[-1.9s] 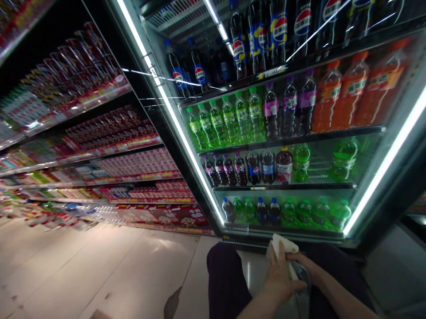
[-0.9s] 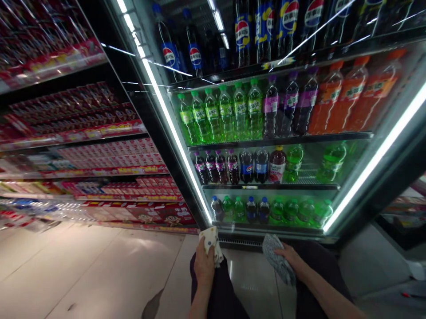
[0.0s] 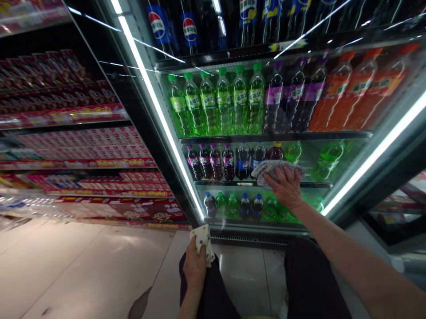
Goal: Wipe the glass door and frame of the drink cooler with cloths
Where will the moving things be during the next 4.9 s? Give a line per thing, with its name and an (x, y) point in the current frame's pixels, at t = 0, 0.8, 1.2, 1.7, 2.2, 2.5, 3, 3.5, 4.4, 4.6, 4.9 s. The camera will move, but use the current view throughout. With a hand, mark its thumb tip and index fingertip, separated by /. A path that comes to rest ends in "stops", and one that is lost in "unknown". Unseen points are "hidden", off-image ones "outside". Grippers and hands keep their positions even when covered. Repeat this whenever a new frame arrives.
gray fluffy cloth: (276, 173) (280, 202) (289, 149) (243, 129) (226, 183) (240, 197) (274, 200) (266, 115) (194, 198) (207, 206) (235, 212)
right hand: (271, 185)/(264, 175) (289, 207)/(272, 206) (292, 163)/(285, 150) (236, 150)/(230, 133) (232, 190)/(220, 187) (246, 203)/(235, 202) (282, 205)/(268, 203) (252, 143)/(259, 118) (202, 205)/(194, 204) (211, 212)/(205, 211) (236, 219)/(229, 219)

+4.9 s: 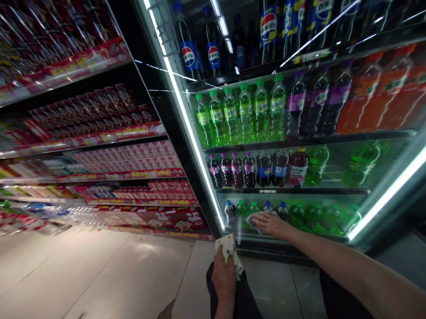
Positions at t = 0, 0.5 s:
gray fluffy cloth: (260, 220) (307, 221)
right hand: (263, 227)/(255, 226) (315, 227)/(298, 226)

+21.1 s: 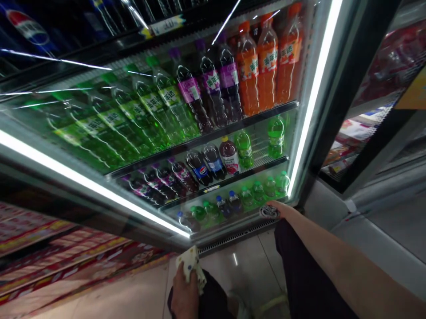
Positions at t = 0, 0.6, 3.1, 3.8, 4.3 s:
gray fluffy cloth: hidden (251, 220) hidden (257, 216) (242, 227)
left hand: (190, 269)/(182, 263) (190, 270)/(182, 264) (189, 275)/(182, 268) (192, 272)/(184, 264) (188, 278)/(181, 269)

